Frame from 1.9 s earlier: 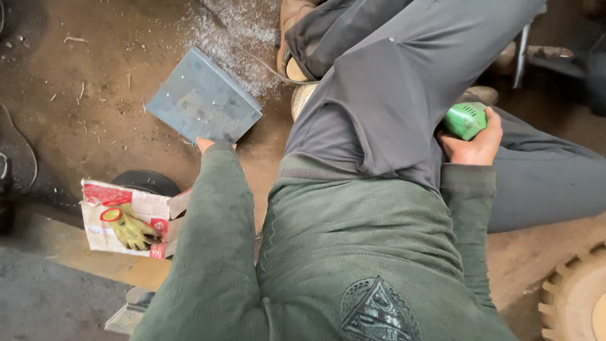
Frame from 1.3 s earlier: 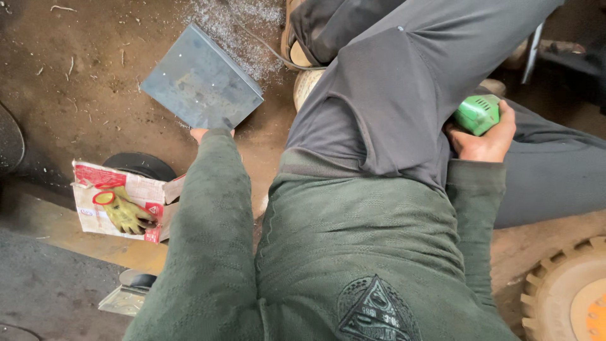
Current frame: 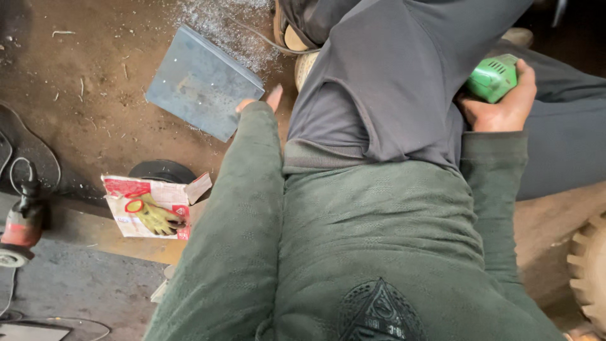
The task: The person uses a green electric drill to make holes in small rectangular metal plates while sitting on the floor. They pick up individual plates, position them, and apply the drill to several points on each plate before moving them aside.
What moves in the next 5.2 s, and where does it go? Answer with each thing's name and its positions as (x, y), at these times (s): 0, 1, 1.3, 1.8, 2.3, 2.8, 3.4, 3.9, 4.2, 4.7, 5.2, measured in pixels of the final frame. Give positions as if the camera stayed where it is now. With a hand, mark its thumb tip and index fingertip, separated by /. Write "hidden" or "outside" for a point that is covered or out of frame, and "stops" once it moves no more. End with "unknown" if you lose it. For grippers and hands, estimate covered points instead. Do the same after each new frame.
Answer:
green electric drill: (492, 79) (493, 84) (492, 82) (489, 85) (492, 80) (492, 80) (495, 85) (485, 84) (513, 72) (476, 68) (469, 69)
blue-gray metal plate with drilled holes: (202, 85) (206, 81) (207, 80) (207, 75) (217, 79) (219, 77) (224, 80) (224, 80) hidden hidden hidden
left hand: (239, 94)/(252, 103) (234, 98)/(257, 92) (233, 97)/(258, 91) (251, 72)/(263, 93) (205, 29)/(188, 36) (203, 29)/(187, 35) (184, 23)/(166, 31) outside (571, 66)/outside (463, 86)/(465, 68) (460, 83)/(457, 73)
right hand: (522, 59)/(496, 50) (523, 64)/(497, 58) (521, 65)/(495, 59) (517, 68)/(493, 62) (520, 66)/(493, 55) (517, 64)/(490, 61) (522, 69)/(496, 60) (515, 73)/(506, 66) (544, 66)/(526, 57) (485, 60)/(468, 56) (478, 64)/(462, 61)

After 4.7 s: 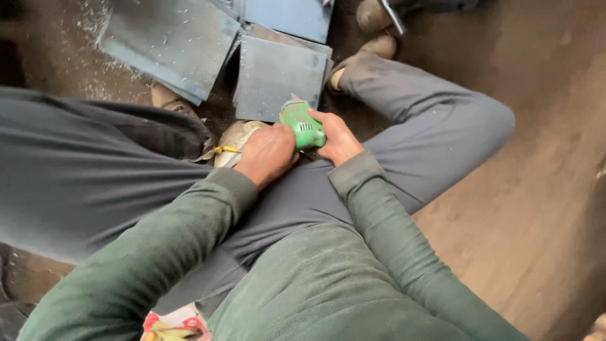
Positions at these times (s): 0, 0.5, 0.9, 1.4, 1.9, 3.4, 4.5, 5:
green electric drill: (301, 124) (304, 122) (306, 120) (302, 118) (304, 121) (289, 113) (294, 108) (295, 110)
left hand: (295, 152)/(283, 140) (296, 147)/(290, 139) (301, 144)/(295, 136) (300, 141)/(294, 133) (300, 142)/(297, 139) (304, 148)/(292, 115) stops
right hand: (309, 107)/(297, 112) (315, 106)/(305, 111) (317, 107)/(310, 109) (312, 106)/(304, 113) (311, 110)/(298, 116) (307, 103)/(304, 102) (308, 107)/(307, 112) (307, 108)/(306, 114)

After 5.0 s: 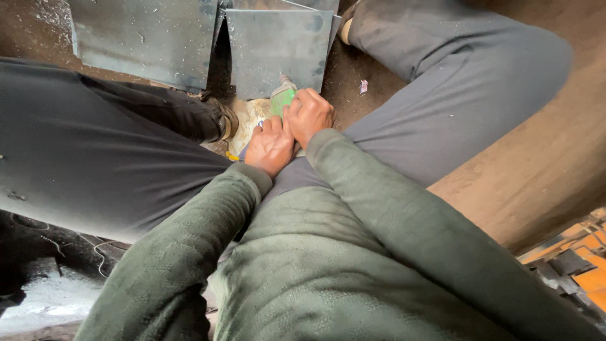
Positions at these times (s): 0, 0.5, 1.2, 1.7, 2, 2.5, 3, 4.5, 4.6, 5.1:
green electric drill: (283, 99) (284, 101) (281, 101) (278, 104) (277, 105) (272, 99) (272, 93) (274, 88) stops
left hand: (293, 137)/(283, 108) (300, 140)/(284, 110) (299, 139)/(281, 106) (299, 140)/(281, 106) (292, 126)/(285, 103) (288, 115)/(283, 95) (282, 112)/(281, 90) (280, 113)/(281, 86) stops
right hand: (296, 98)/(296, 102) (297, 100)/(297, 103) (294, 101)/(293, 101) (297, 98)/(293, 98) (301, 93)/(296, 91) (299, 87)/(291, 84) (299, 85)/(291, 81) (297, 84)/(290, 78) stops

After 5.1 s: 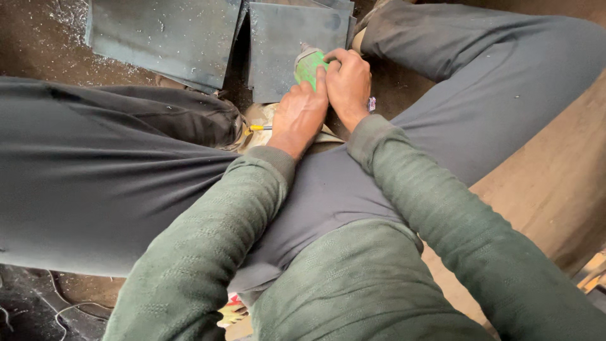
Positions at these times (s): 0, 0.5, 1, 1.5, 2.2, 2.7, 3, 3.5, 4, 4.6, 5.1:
green electric drill: (311, 68) (308, 68) (315, 61) (318, 45) (313, 49) (314, 48) (314, 47) (312, 43) (306, 55) (298, 65) (288, 57)
left hand: (314, 97)/(317, 67) (316, 93)/(318, 65) (319, 100)/(318, 61) (316, 97)/(316, 56) (329, 100)/(314, 57) (328, 98)/(316, 54) (330, 100)/(314, 54) (329, 99)/(314, 52) (317, 97)/(308, 58) (306, 89)/(305, 54) (309, 86)/(290, 39)
right hand: (336, 62)/(328, 59) (336, 60)/(327, 57) (340, 54)/(332, 53) (341, 52)/(333, 43) (337, 48)/(330, 50) (340, 47)/(333, 49) (339, 46)/(332, 50) (337, 47)/(330, 48) (332, 47)/(328, 54) (327, 41)/(315, 43) (303, 50)/(301, 42)

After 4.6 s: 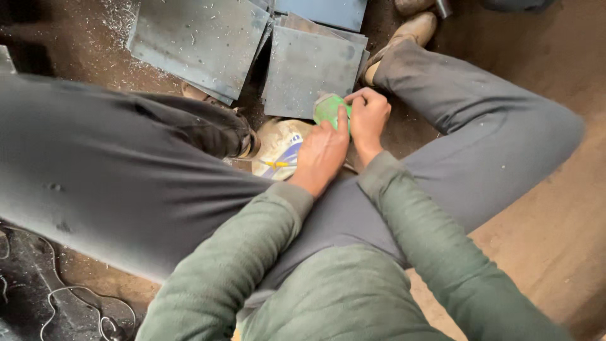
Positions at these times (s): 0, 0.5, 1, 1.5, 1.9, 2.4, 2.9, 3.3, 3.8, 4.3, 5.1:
green electric drill: (330, 111) (323, 101) (318, 91) (315, 93) (318, 94) (317, 92) (317, 90) (316, 90) (316, 92) (323, 95) (333, 69)
left hand: (334, 133)/(339, 104) (337, 132)/(329, 91) (331, 126)/(321, 82) (327, 128)/(321, 86) (328, 128)/(322, 85) (329, 126)/(321, 85) (327, 125)/(322, 83) (325, 126)/(321, 83) (321, 128)/(317, 84) (326, 125)/(320, 83) (324, 96)/(309, 79)
right hand: (360, 95)/(349, 94) (336, 94)/(335, 86) (328, 85)/(325, 77) (329, 88)/(325, 81) (332, 87)/(326, 83) (331, 86)/(325, 83) (331, 85)/(324, 83) (330, 86)/(324, 83) (328, 87)/(322, 85) (331, 84)/(329, 81) (315, 76)/(317, 77)

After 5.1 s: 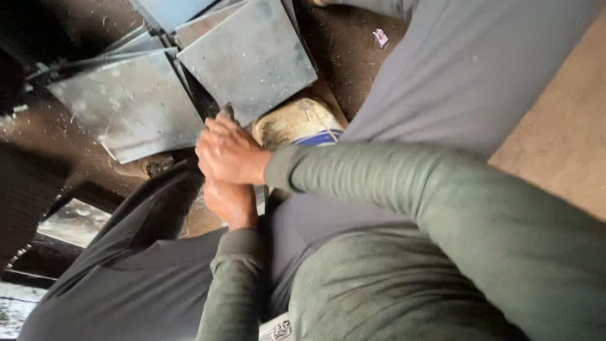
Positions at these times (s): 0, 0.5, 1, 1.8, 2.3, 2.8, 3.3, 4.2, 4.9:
green electric drill: (223, 128) (233, 131) (231, 123) (230, 122) (231, 121) (231, 118) stops
left hand: (236, 154)/(212, 152) (239, 166)/(211, 160) (237, 159)/(215, 150) (243, 158)/(217, 139) (241, 158)/(215, 139) (242, 157)/(217, 138) (238, 153)/(211, 136) (242, 154)/(234, 154) (243, 155)/(234, 147)
right hand: (203, 159)/(210, 152) (201, 158)/(210, 159) (206, 154)/(206, 137) (210, 142)/(211, 129) (207, 144)/(209, 128) (206, 142)/(209, 127) (209, 142)/(211, 126) (199, 136)/(201, 134) (206, 145)/(213, 143)

